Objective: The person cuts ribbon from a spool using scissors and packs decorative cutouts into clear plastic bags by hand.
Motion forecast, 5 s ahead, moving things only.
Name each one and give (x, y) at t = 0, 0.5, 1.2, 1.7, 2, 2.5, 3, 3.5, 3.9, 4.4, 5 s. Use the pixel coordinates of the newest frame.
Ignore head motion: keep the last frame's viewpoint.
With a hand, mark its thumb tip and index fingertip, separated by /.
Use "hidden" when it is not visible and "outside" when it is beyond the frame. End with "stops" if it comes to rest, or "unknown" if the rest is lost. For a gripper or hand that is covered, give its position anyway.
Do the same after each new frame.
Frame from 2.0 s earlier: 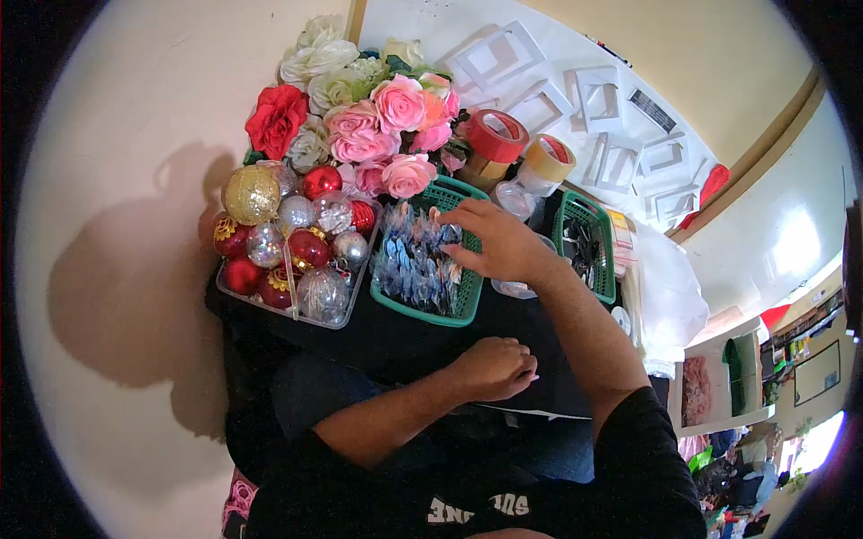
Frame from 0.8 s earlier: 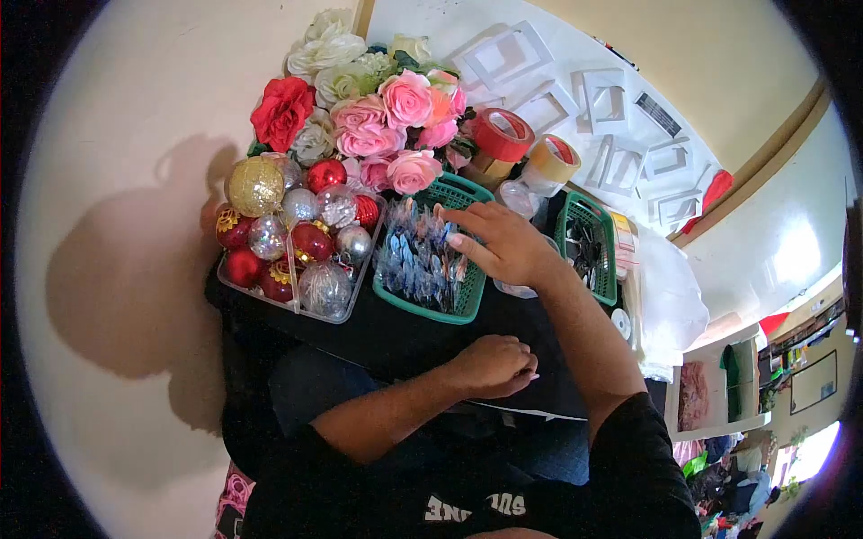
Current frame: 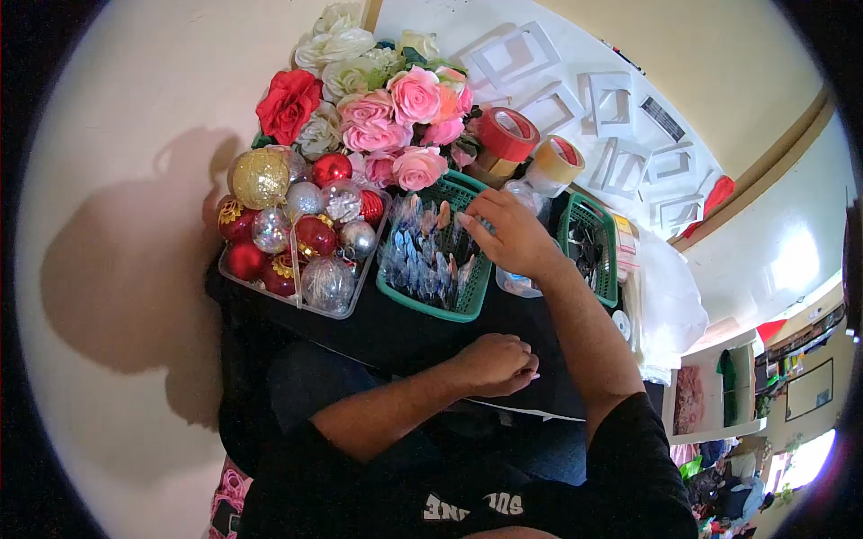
left hand: (529, 379)/(523, 373) (531, 377)/(524, 372) (528, 377)/(520, 375) (528, 377)/(521, 374) (528, 377)/(521, 374) (528, 379)/(522, 374) (528, 378)/(520, 373) (530, 378)/(522, 374) (529, 381)/(521, 376) (544, 381)/(537, 374) (597, 284)/(587, 269)
right hand: (468, 223)/(473, 218) (477, 223)/(490, 219) (448, 221)/(427, 201) (436, 229)/(424, 211) (442, 236)/(435, 223) (434, 237)/(435, 229) (436, 233)/(431, 219) (429, 233)/(419, 215) (418, 220)/(413, 202) (614, 374)/(619, 377) (615, 375)/(619, 379)

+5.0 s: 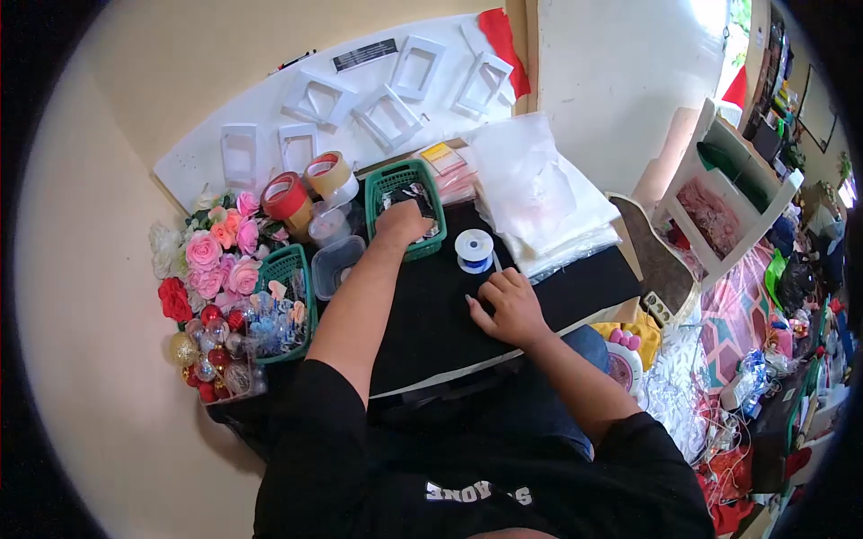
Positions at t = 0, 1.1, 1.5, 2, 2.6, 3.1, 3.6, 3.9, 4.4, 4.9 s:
white printed cutout: hidden (408, 318) (408, 321) (404, 315) (404, 317) (402, 317) (390, 321) (390, 320) (394, 324) (398, 318)
small clear plastic bag: hidden hidden hidden hidden (548, 208) (553, 261) (412, 329) (394, 316) (391, 325) (375, 318)
left hand: (430, 228)/(417, 222) (406, 319)/(395, 307) (413, 324)/(404, 315) (410, 322)/(398, 313) (411, 324)/(398, 312) (402, 318)/(395, 309) (399, 327)/(396, 316) (384, 318)/(381, 309) (381, 319)/(378, 303) (370, 316)/(372, 311)
right hand: (475, 302)/(488, 300) (491, 289)/(500, 295) (520, 233)/(529, 233) (519, 240)/(527, 234) (544, 214)/(548, 203) (551, 254)/(554, 247) (414, 314)/(413, 303) (403, 307)/(404, 300) (399, 310)/(406, 316) (396, 308)/(404, 297)

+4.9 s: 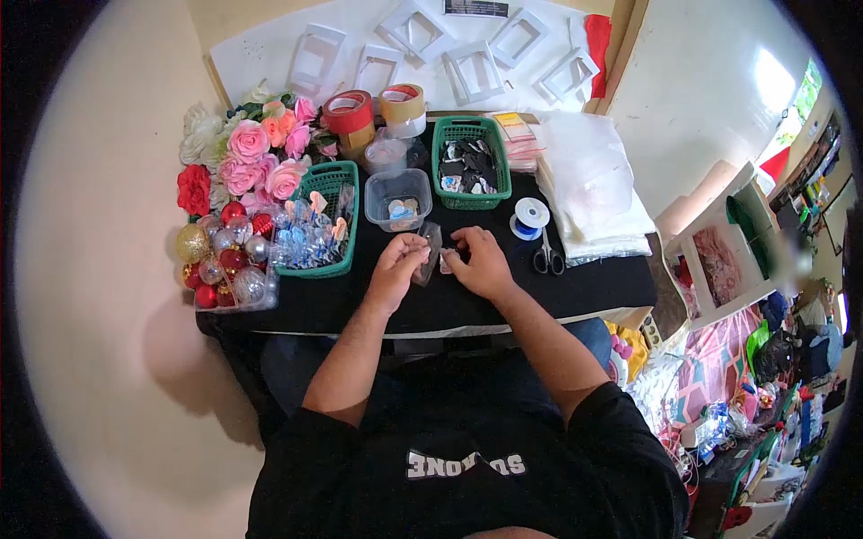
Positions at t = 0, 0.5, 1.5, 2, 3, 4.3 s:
white printed cutout: (448, 260) (464, 241) (469, 239) (464, 241) (447, 250) (440, 251)
small clear plastic bag: (427, 253) (434, 256) (447, 268) (446, 270) (439, 267) (438, 271)
left hand: (425, 250)/(426, 246) (430, 250)/(433, 253) (448, 264)/(446, 263) (449, 266)/(447, 261) (442, 259)/(441, 247) (446, 263)/(441, 241)
right hand: (449, 250)/(459, 242) (465, 233)/(469, 233) (477, 223)/(476, 226) (473, 228)/(472, 231) (458, 243)/(462, 244) (451, 251)/(457, 244)

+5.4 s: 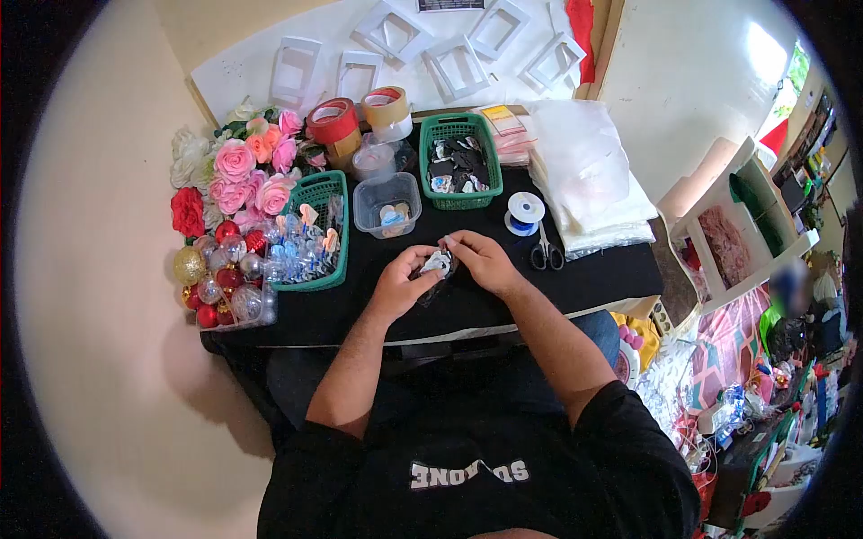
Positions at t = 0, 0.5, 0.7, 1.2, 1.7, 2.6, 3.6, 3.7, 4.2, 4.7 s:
small clear plastic bag: (437, 274) (438, 272) (439, 272) (434, 273) (433, 272) (437, 256) (439, 257) (444, 257) (441, 261) (450, 258)
left hand: (440, 275)/(439, 253) (441, 268)/(439, 255) (441, 267)/(439, 255) (437, 263)/(435, 250) (429, 260)/(432, 246) (424, 258)/(420, 240) (428, 262)/(432, 253) (433, 268)/(435, 254) (437, 276)/(430, 270) (480, 259)/(472, 255)
right hand: (450, 244)/(443, 246) (454, 240)/(449, 239) (450, 243)/(447, 239) (446, 250)/(450, 243) (445, 258)/(448, 248) (447, 251)/(450, 250) (447, 248)/(455, 239) (449, 246)/(457, 233) (458, 254)/(463, 244) (550, 266)/(557, 254)

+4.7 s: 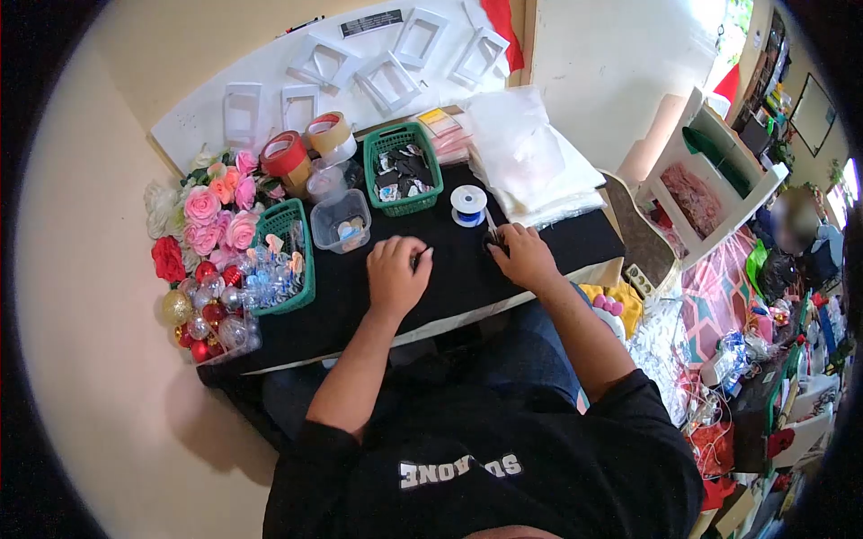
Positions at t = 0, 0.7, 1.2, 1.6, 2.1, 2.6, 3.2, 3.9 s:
white spool of blue ribbon: (468, 205) (468, 205) (468, 205) (468, 205) (468, 205) (468, 205) (468, 205) (436, 222)
black-handled scissors: (494, 234) (480, 269) (451, 279) (438, 276) (438, 279) (438, 280) (440, 281) (451, 217)
left hand: (428, 254)/(419, 252) (437, 239)/(433, 238) (417, 269)/(413, 264) (400, 273)/(395, 269) stops
right hand: (499, 249)/(505, 236) (487, 282)/(478, 273) (444, 275)/(447, 289) (434, 271)/(431, 285) (431, 274)/(433, 284) (429, 278)/(431, 286) (431, 288)/(430, 277) (444, 236)/(459, 207)

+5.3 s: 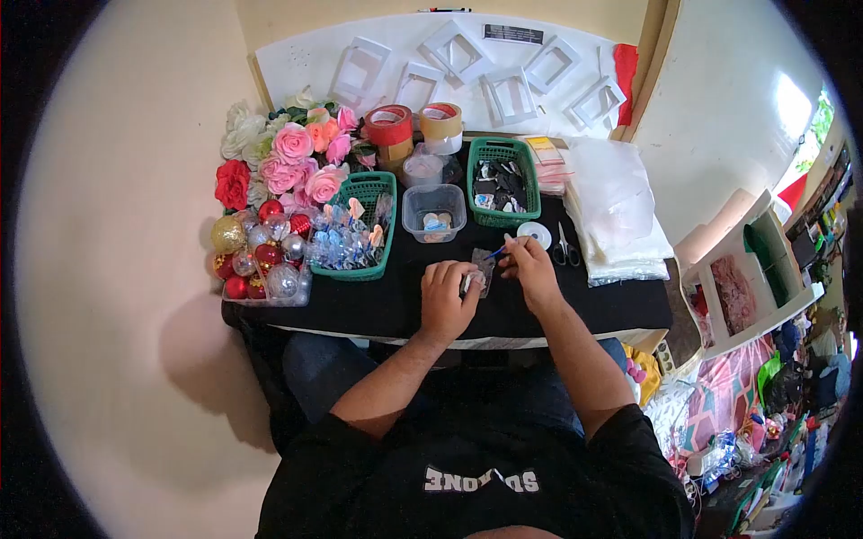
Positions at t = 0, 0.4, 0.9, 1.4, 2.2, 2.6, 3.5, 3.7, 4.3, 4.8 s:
short blue ribbon piece: (499, 252) (511, 256) (506, 261) (510, 258) (476, 277) stops
left hand: (476, 276)/(471, 267) (450, 206)/(446, 202) (442, 223)/(435, 217) (455, 209)/(444, 202) (467, 268)/(472, 264) (468, 270)/(471, 267) (472, 272)/(476, 270) (472, 273)/(476, 268) (470, 275)/(476, 264) (474, 280)/(477, 268)
right hand: (509, 238)/(508, 248) (514, 250)/(517, 254) (505, 258)/(511, 261) (510, 255)/(513, 258) (480, 296)/(479, 286) (479, 299)/(479, 289) (482, 294)/(484, 271) (482, 296)/(482, 271) (482, 286)/(483, 271) (483, 283)/(484, 272)

